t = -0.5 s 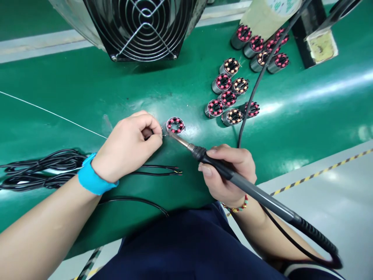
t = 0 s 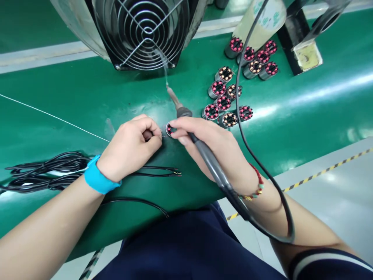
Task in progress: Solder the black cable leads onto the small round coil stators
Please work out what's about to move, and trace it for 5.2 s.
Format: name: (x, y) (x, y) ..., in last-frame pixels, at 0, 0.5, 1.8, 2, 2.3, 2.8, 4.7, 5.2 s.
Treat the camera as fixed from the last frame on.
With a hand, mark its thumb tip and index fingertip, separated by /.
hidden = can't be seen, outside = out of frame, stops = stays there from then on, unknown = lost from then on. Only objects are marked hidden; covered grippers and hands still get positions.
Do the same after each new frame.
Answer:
soldering iron: (204, 152) (183, 135) (187, 132) (188, 128) (190, 131) (194, 126) hidden (254, 119)
round red coil stator: (173, 130) (172, 128) (171, 135) (175, 136) (181, 127) (154, 109) (120, 94) (120, 94)
bundled black cable: (61, 162) (50, 164) (45, 165) outside outside outside outside outside
thin silver solder wire: (58, 119) (31, 115) (30, 98) outside hidden hidden outside hidden
handful of coil stators: hidden hidden hidden hidden hidden outside hidden (80, 127)
left hand: (158, 137)/(160, 140) (156, 134)/(157, 128) (163, 132)/(166, 144) (139, 102)/(149, 110) (8, 54)/(56, 87) outside outside (77, 69)/(100, 75)
right hand: (180, 139)/(169, 126) (174, 131)/(160, 115) (175, 128)/(168, 110) (174, 136)/(168, 111) (174, 131)/(172, 111) (175, 124)/(174, 103) unknown

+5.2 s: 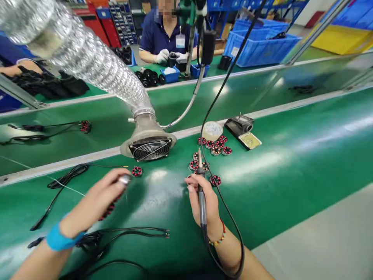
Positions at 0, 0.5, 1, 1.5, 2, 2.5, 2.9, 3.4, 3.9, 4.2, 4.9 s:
soldering iron: (202, 194) (219, 190) (192, 195) (180, 199) (175, 199) (172, 198) (170, 201) (168, 205) (169, 207) (173, 203) (178, 199)
round red coil stator: hidden hidden (186, 188) (166, 201) (163, 201) (164, 200) (163, 200) (160, 204) (160, 204) (163, 201) (167, 197)
bundled black cable: (87, 240) (87, 240) (87, 240) (87, 240) (87, 240) (87, 240) (87, 240) (87, 240) (87, 240) (87, 240) (79, 237)
thin silver solder wire: (61, 184) (99, 146) (79, 187) (82, 190) (78, 194) (102, 172) (97, 183) (95, 191) (92, 194) (91, 195) (107, 173)
handful of coil stators: (115, 198) (199, 177) (204, 181) stops
left hand: (125, 176)/(131, 172) (202, 186)/(195, 164) (149, 188)/(152, 189) (154, 201)/(158, 202) (150, 196)/(153, 197) (156, 203)/(156, 205) (153, 197)/(153, 199) (156, 197)/(153, 203) (157, 198)/(154, 206) (158, 197)/(154, 206) (155, 214)/(155, 218)
right hand: (192, 187)/(190, 175) (206, 184)/(209, 172) (186, 190)/(182, 182) (164, 204)/(172, 185) (171, 209)/(163, 188) (164, 205)/(161, 188) (164, 205)/(159, 191) (165, 207)/(157, 195) (164, 210)/(157, 197) (164, 208)/(160, 193) (173, 200)/(166, 187)

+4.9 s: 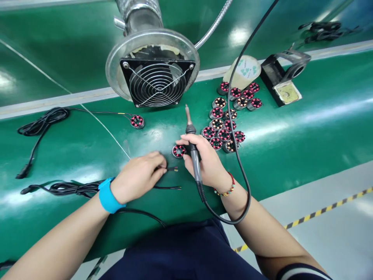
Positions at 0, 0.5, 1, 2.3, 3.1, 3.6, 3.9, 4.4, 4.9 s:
soldering iron: (194, 153) (197, 156) (195, 156) (229, 169) (225, 169) (199, 163) (185, 158) (181, 159) (185, 158)
thin silver solder wire: (93, 117) (78, 134) (87, 124) (84, 142) (89, 144) (86, 143) (80, 143) (76, 142) (85, 129)
left hand: (164, 168)/(163, 173) (169, 160)/(165, 162) (169, 157)/(167, 164) (165, 151)/(164, 157) (163, 150)/(163, 156) (163, 151)/(164, 156) (163, 150)/(163, 157) (161, 151)/(160, 152) (164, 156)/(165, 159)
right hand: (186, 155)/(179, 139) (178, 157)/(183, 140) (175, 159)/(182, 139) (198, 157)/(196, 156) (195, 159)/(194, 156) (183, 155)/(179, 138) (173, 153)/(164, 139) (172, 155)/(162, 141) (172, 155)/(166, 141)

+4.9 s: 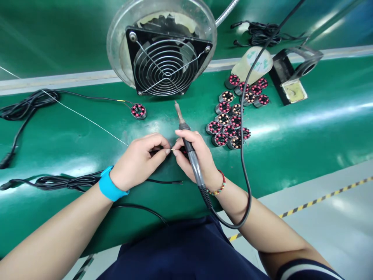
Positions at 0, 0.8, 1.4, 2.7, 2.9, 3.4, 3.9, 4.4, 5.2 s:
soldering iron: (191, 153) (190, 152) (246, 168) (241, 169) (242, 169) (191, 155) (190, 154) (194, 156) (193, 155)
bundled black cable: (63, 182) (70, 182) (79, 181) (78, 180) (78, 180) (75, 181) (72, 180) (73, 181) (75, 182)
thin silver solder wire: (79, 114) (85, 125) (94, 126) (94, 128) (93, 128) (88, 127) (84, 130) (93, 120) (89, 125)
right hand: (177, 149)/(172, 133) (178, 146)/(171, 132) (211, 158)/(204, 151) (206, 160)/(202, 154) (206, 159)/(204, 149) (179, 148)/(171, 137) (179, 149)/(172, 133) (177, 150)/(175, 132) (178, 146)/(173, 134)

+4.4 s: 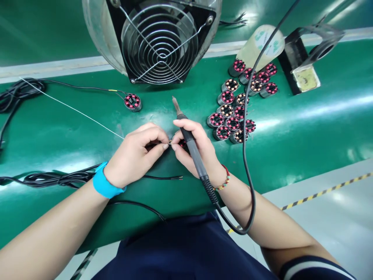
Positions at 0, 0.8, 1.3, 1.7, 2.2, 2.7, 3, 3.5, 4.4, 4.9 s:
soldering iron: (194, 151) (193, 149) (227, 158) (249, 166) (247, 166) (218, 158) (194, 153) (191, 147) (183, 150) (208, 146)
round red coil stator: (182, 145) (177, 140) (181, 141) (181, 141) (181, 141) (180, 141) (179, 141) (178, 141) (177, 145) (142, 112)
bundled black cable: (55, 179) (56, 181) (57, 180) (58, 179) (59, 179) (57, 180) (58, 181) (53, 184) (38, 187) (22, 196)
thin silver solder wire: (76, 110) (72, 116) (84, 118) (90, 120) (90, 120) (85, 119) (79, 118) (60, 119) (9, 121) outside
left hand: (165, 143)/(168, 148) (162, 143)/(164, 148) (163, 148)/(165, 152) (163, 148)/(165, 152) (164, 148)/(165, 152) (163, 147)/(165, 151) (163, 146)/(166, 149) (164, 146)/(163, 146) (169, 147)/(164, 156) (134, 110)/(127, 101)
right hand: (175, 144)/(171, 124) (176, 140)/(170, 126) (198, 144)/(194, 129) (215, 155)/(203, 155) (212, 155)/(199, 155) (191, 144)/(185, 125) (178, 144)/(171, 133) (178, 145)/(170, 125) (173, 145)/(164, 133) (193, 139)/(188, 124)

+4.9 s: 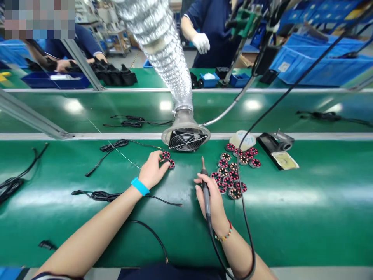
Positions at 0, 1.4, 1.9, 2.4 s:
soldering iron: (206, 193) hidden hidden (208, 184)
round red coil stator: (166, 156) hidden (166, 115) (158, 116)
round red coil stator: (171, 164) hidden (167, 122) (160, 121)
bundled black cable: (114, 145) (140, 149) (120, 89) (133, 100)
bundled black cable: (104, 196) (137, 135) (122, 79) (139, 89)
thin silver solder wire: (117, 150) (49, 109) (62, 98) (83, 123)
left hand: (167, 162)/(164, 156) (141, 142)/(135, 138) (122, 98)/(119, 92) (151, 170)/(151, 176)

